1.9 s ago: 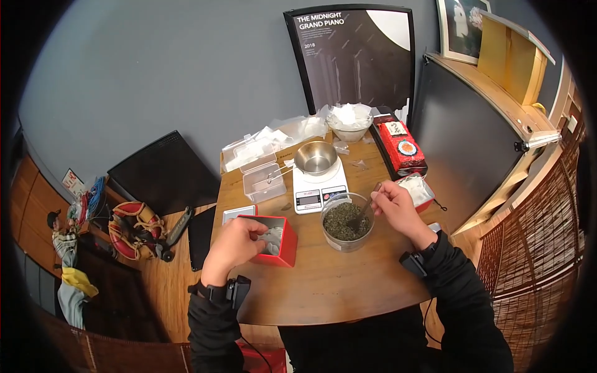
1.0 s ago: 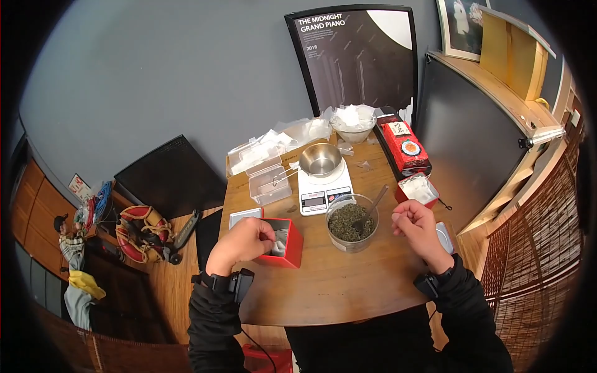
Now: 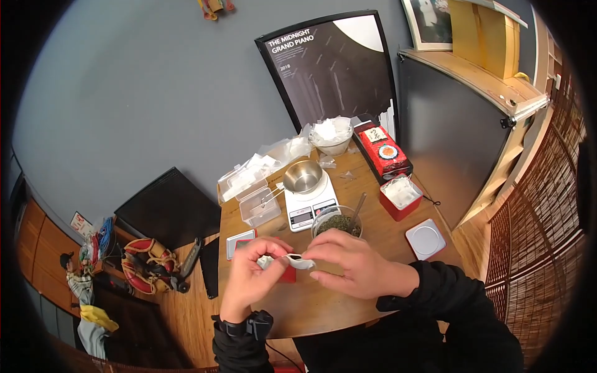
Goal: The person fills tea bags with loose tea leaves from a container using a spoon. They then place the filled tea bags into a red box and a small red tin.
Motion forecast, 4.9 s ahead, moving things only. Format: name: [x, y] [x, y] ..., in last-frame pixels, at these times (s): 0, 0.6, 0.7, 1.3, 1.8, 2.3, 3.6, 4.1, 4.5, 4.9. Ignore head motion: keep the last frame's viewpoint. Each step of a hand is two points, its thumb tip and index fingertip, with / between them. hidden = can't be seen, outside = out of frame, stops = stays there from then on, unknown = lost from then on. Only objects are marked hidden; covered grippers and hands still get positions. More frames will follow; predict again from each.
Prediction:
white tea bag: [298, 262] [315, 264] [317, 264] [318, 263] [321, 264] [323, 256] [325, 263] [321, 262] [304, 246] [330, 228]
left hand: [282, 259]/[283, 259] [301, 261]/[303, 259] [303, 261]/[304, 259] [306, 262]/[307, 261] [312, 263]/[312, 249] [335, 267]/[310, 243] [324, 276]/[311, 256] [316, 276]/[305, 257] [290, 254]/[293, 244] [329, 221]/[328, 219]
right hand: [319, 273]/[309, 254] [322, 270]/[318, 257] [323, 270]/[317, 258] [325, 268]/[323, 260] [329, 269]/[332, 262] [332, 258]/[334, 252] [335, 269]/[334, 264] [329, 264]/[331, 265] [353, 230]/[351, 227] [363, 226]/[362, 226]

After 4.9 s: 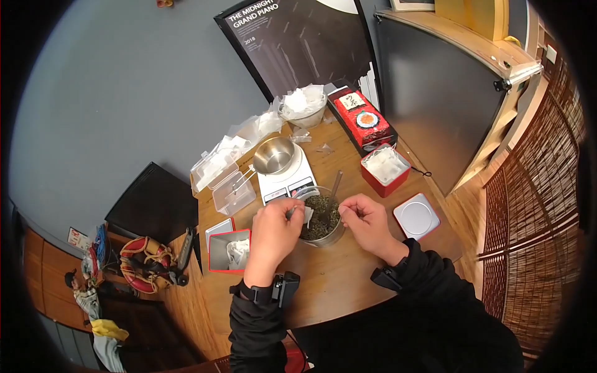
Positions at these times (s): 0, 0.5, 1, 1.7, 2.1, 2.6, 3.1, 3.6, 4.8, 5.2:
white tea bag: [302, 215] [300, 209] [297, 215] [285, 218] [288, 241] [353, 197] [373, 162] [372, 160] [374, 164] [383, 165]
left hand: [300, 208]/[299, 205] [298, 198]/[296, 199] [290, 203]/[292, 204] [274, 213]/[278, 212] [270, 242]/[276, 234] [298, 242]/[306, 222] [295, 252]/[295, 239] [294, 260]/[295, 247] [238, 251]/[237, 244] [237, 251]/[243, 245]
right hand: [342, 209]/[341, 209] [341, 210]/[341, 210] [341, 209]/[341, 209] [342, 209]/[342, 209] [334, 231]/[335, 225] [369, 205]/[372, 207] [382, 162]/[386, 161] [371, 167]/[375, 167] [379, 169]/[375, 164] [337, 189]/[335, 185]

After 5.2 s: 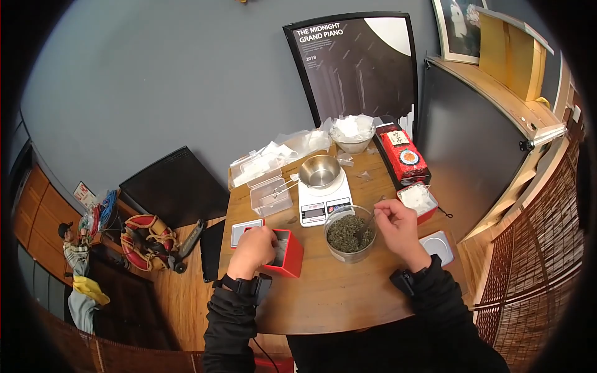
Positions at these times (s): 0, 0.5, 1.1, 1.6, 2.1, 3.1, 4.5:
white tea bag: hidden [263, 248] [247, 244] [286, 258] [327, 246] [338, 234] [337, 236]
left hand: [268, 250]/[275, 246] [251, 245]/[256, 239] [234, 234]/[234, 230] [265, 248]/[270, 241] [305, 245]/[304, 235] [333, 247]/[331, 234] [334, 249]/[331, 235]
right hand: [378, 211]/[377, 208] [380, 212]/[379, 209] [382, 211]/[382, 209] [336, 265]/[336, 245] [329, 257]/[331, 237] [345, 246]/[350, 214] [354, 236]/[352, 225]

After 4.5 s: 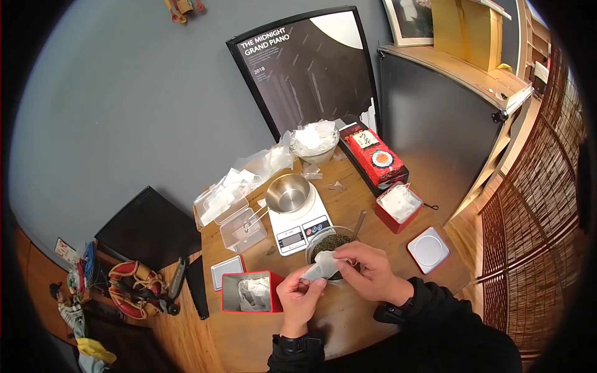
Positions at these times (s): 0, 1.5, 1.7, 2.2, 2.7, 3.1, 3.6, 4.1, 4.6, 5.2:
left hand: [322, 279]/[314, 264] [323, 285]/[317, 269] [319, 282]/[313, 269] [315, 280]/[309, 268] [324, 288]/[307, 264] [319, 284]/[305, 262] [320, 288]/[304, 261] [332, 289]/[312, 260] [308, 275]/[301, 264] [307, 272]/[300, 262]
right hand: [340, 264]/[335, 254] [337, 269]/[337, 260] [338, 268]/[340, 262] [334, 272]/[339, 267] [334, 270]/[343, 269] [333, 279]/[336, 266] [333, 279]/[333, 268] [337, 267]/[337, 260] [338, 262]/[337, 254] [344, 254]/[345, 246]

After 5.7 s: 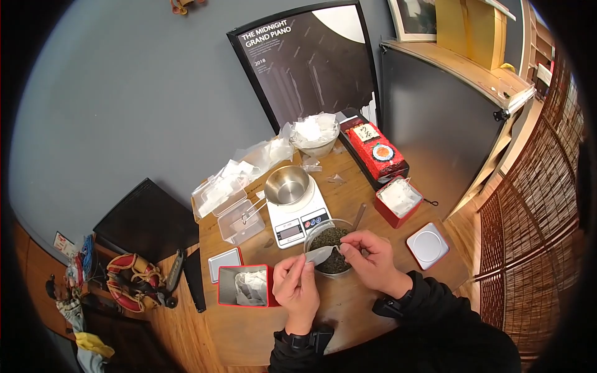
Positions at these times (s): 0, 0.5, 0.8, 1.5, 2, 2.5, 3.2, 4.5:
white tea bag: [319, 256] [318, 255] [321, 257] [330, 241] [337, 233] [329, 251] [340, 240] [395, 192]
left hand: [309, 265]/[303, 256] [314, 265]/[304, 254] [316, 266]/[310, 258] [316, 271]/[299, 251] stops
right hand: [343, 247]/[344, 241] [337, 256]/[336, 247] [333, 262]/[329, 250] [347, 241]/[345, 235] [353, 235]/[352, 228] [345, 253]/[341, 246] [352, 246]/[354, 242] [395, 200]/[400, 190]

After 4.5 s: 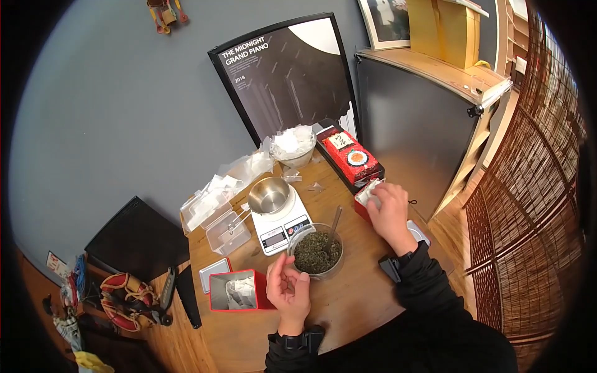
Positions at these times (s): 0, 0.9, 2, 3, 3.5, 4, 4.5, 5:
white tea bag: hidden hidden hidden hidden [240, 270] [220, 264] [303, 260] [315, 253]
left hand: [303, 274]/[282, 254] [294, 285]/[287, 276] [244, 282]/[244, 279] [241, 274]/[247, 268] [229, 275]/[230, 266] [204, 264]/[200, 252] [285, 258]/[285, 246] [303, 254]/[306, 242]
right hand: [371, 201]/[375, 191] [358, 207]/[367, 199] [363, 203]/[369, 193] [327, 268]/[339, 247] [327, 268]/[340, 248] [326, 268]/[340, 248] [327, 267]/[338, 246] [325, 268]/[331, 243]

